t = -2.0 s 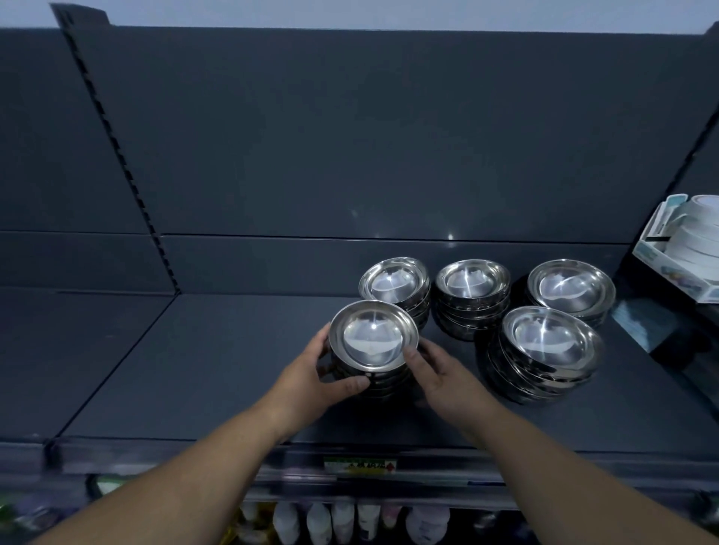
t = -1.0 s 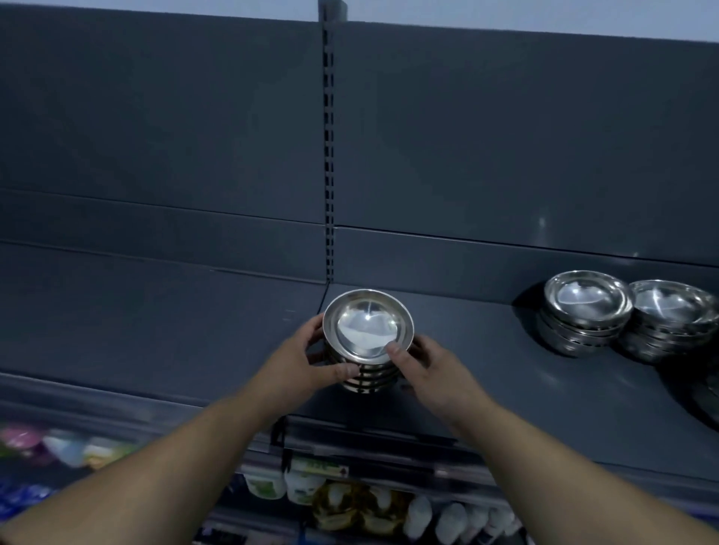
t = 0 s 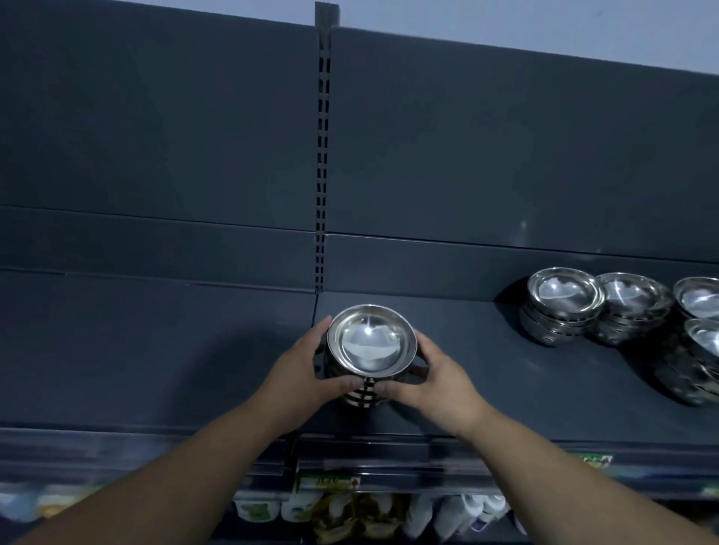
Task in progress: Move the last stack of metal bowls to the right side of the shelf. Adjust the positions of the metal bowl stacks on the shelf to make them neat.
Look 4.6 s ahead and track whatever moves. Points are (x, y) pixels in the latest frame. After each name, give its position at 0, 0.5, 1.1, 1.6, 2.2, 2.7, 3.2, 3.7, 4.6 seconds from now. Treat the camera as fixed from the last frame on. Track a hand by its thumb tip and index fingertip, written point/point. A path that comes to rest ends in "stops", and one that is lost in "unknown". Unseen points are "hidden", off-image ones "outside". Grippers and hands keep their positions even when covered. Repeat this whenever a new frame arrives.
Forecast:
stack of steel bowls: (371, 352) (367, 354) (355, 354) stops
stack of steel bowls: (561, 306) (561, 306) (561, 306) (561, 306) (546, 304) (496, 345) (485, 344) (492, 345) (495, 344)
left hand: (367, 386)/(336, 316) (378, 367)/(345, 298) (543, 374)/(520, 319) (548, 356)/(517, 313) (553, 351)/(522, 305) (537, 398)/(466, 348) (499, 390)/(461, 333) (505, 389)/(447, 312) (503, 378)/(446, 311)
right hand: (373, 390)/(394, 328) (392, 405)/(419, 342) (605, 399)/(618, 358) (598, 367)/(598, 328) (567, 352)/(567, 318) (522, 395)/(509, 354) (507, 391)/(504, 327) (509, 389)/(512, 319) (513, 374)/(516, 322)

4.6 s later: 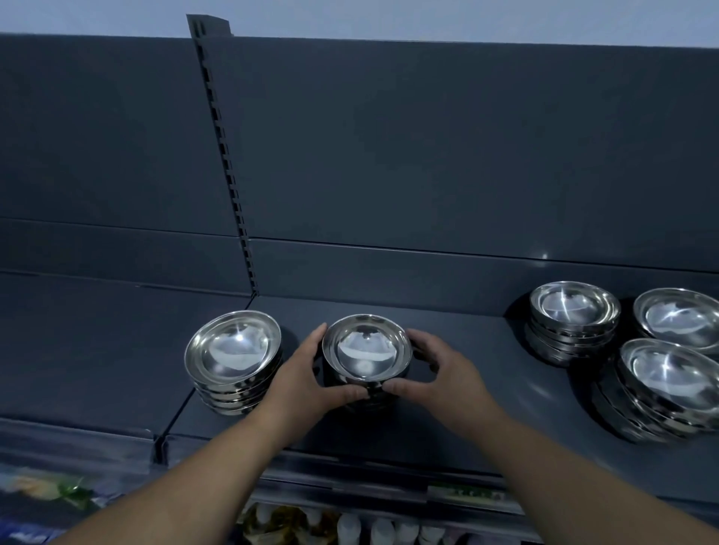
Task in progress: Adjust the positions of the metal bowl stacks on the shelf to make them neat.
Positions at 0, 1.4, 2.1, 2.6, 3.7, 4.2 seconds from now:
left hand: (365, 396)/(327, 320) (358, 424)/(334, 351) (350, 422)/(327, 353) (348, 422)/(327, 352) (348, 427)/(329, 352) (351, 417)/(331, 350)
right hand: (381, 391)/(396, 334) (385, 427)/(400, 359) (363, 424)/(395, 367) (359, 423)/(395, 367) (356, 415)/(394, 363) (358, 415)/(397, 361)

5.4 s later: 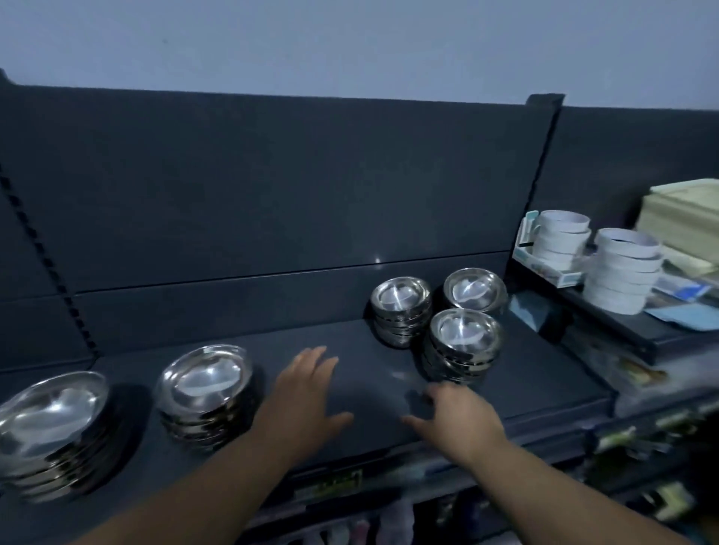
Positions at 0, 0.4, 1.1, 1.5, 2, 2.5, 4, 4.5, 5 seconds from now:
stack of steel bowls: (462, 345) (462, 345) (420, 365) (343, 375) (339, 372) (338, 370) stops
left hand: (359, 408)/(338, 345) (455, 395)/(420, 346) (421, 420)/(383, 374) (343, 434)/(308, 375) (341, 424)/(304, 364) (344, 419)/(306, 361) (343, 416)/(303, 353) (346, 414)/(307, 360) (344, 419)/(308, 354)
right hand: (400, 416)/(417, 398) (502, 389)/(510, 367) (436, 413)/(438, 384) (357, 430)/(367, 397) (353, 424)/(358, 362) (354, 423)/(357, 350) (355, 415)/(362, 347) (357, 410)/(362, 343) (356, 415)/(363, 350)

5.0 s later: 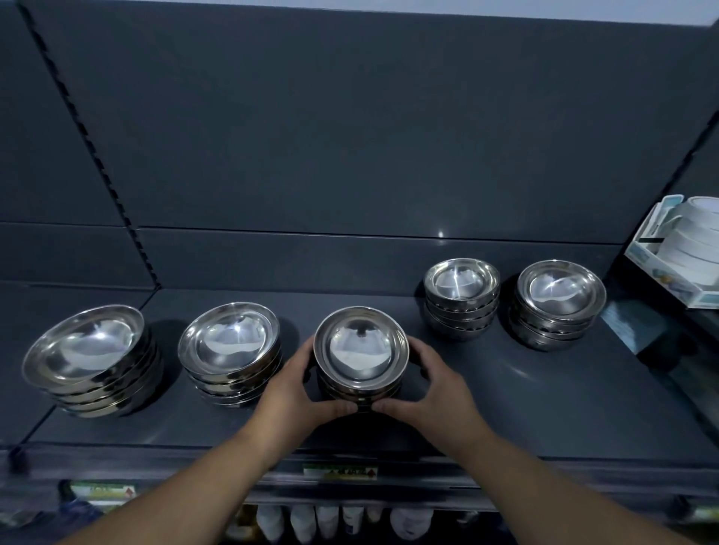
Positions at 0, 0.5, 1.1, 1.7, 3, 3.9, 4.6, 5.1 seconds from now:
stack of steel bowls: (361, 355) (363, 355) (362, 357) (363, 357) (362, 358) (380, 365) stops
stack of steel bowls: (556, 302) (556, 302) (556, 302) (556, 302) (556, 302) (556, 302) (556, 302) (602, 341)
left hand: (356, 412)/(331, 331) (362, 401)/(324, 324) (364, 389)/(319, 320) (366, 413)/(319, 325) (361, 413)/(314, 336) (416, 360)/(388, 277) (558, 361)/(521, 304) (603, 407)/(556, 348)
right hand: (372, 412)/(395, 338) (374, 404)/(398, 329) (378, 387)/(400, 323) (377, 412)/(399, 326) (375, 421)/(407, 338) (459, 392)/(488, 348) (562, 357)/(578, 307) (605, 397)/(625, 342)

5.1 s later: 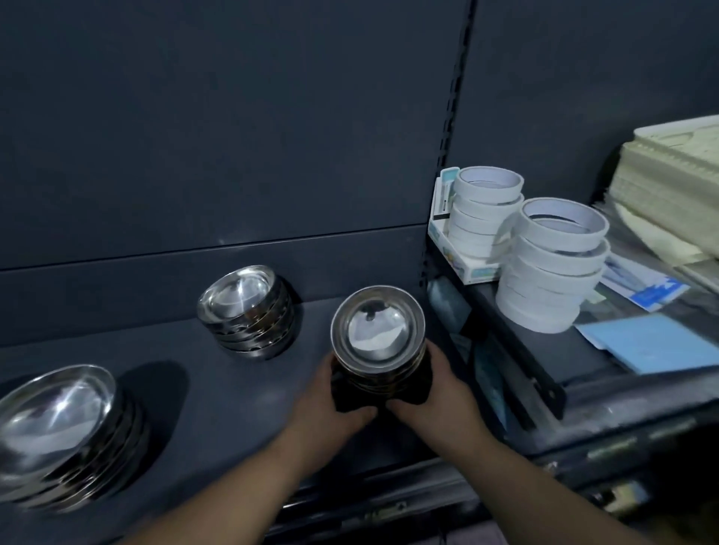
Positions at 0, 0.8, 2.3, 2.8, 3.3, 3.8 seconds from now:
stack of steel bowls: (379, 340) (409, 375) (418, 379) stops
left hand: (380, 415)/(351, 353) (420, 439)/(378, 365) (429, 430)/(375, 348) (415, 439)/(376, 352) (433, 433)/(366, 333) (417, 428)/(357, 330)
right hand: (388, 401)/(411, 334) (430, 428)/(447, 354) (433, 427)/(450, 339) (433, 433)/(451, 352) (435, 420)/(451, 343) (435, 423)/(453, 349)

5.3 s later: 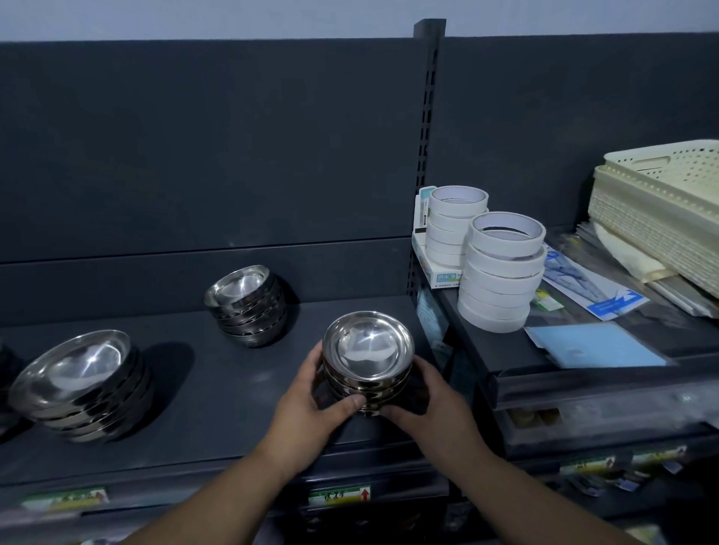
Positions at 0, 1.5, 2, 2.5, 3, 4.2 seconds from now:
stack of steel bowls: (246, 305) (246, 305) (238, 294) (251, 301) (232, 351) (221, 374)
left hand: (366, 405)/(330, 342) (223, 355)/(185, 303) (218, 325)/(229, 269) (225, 337)/(247, 269) (221, 400)/(196, 298) (220, 427)/(181, 350)
right hand: (378, 412)/(399, 353) (237, 407)/(269, 335) (234, 335)/(272, 271) (238, 341)/(284, 280) (215, 407)/(278, 320) (228, 432)/(266, 347)

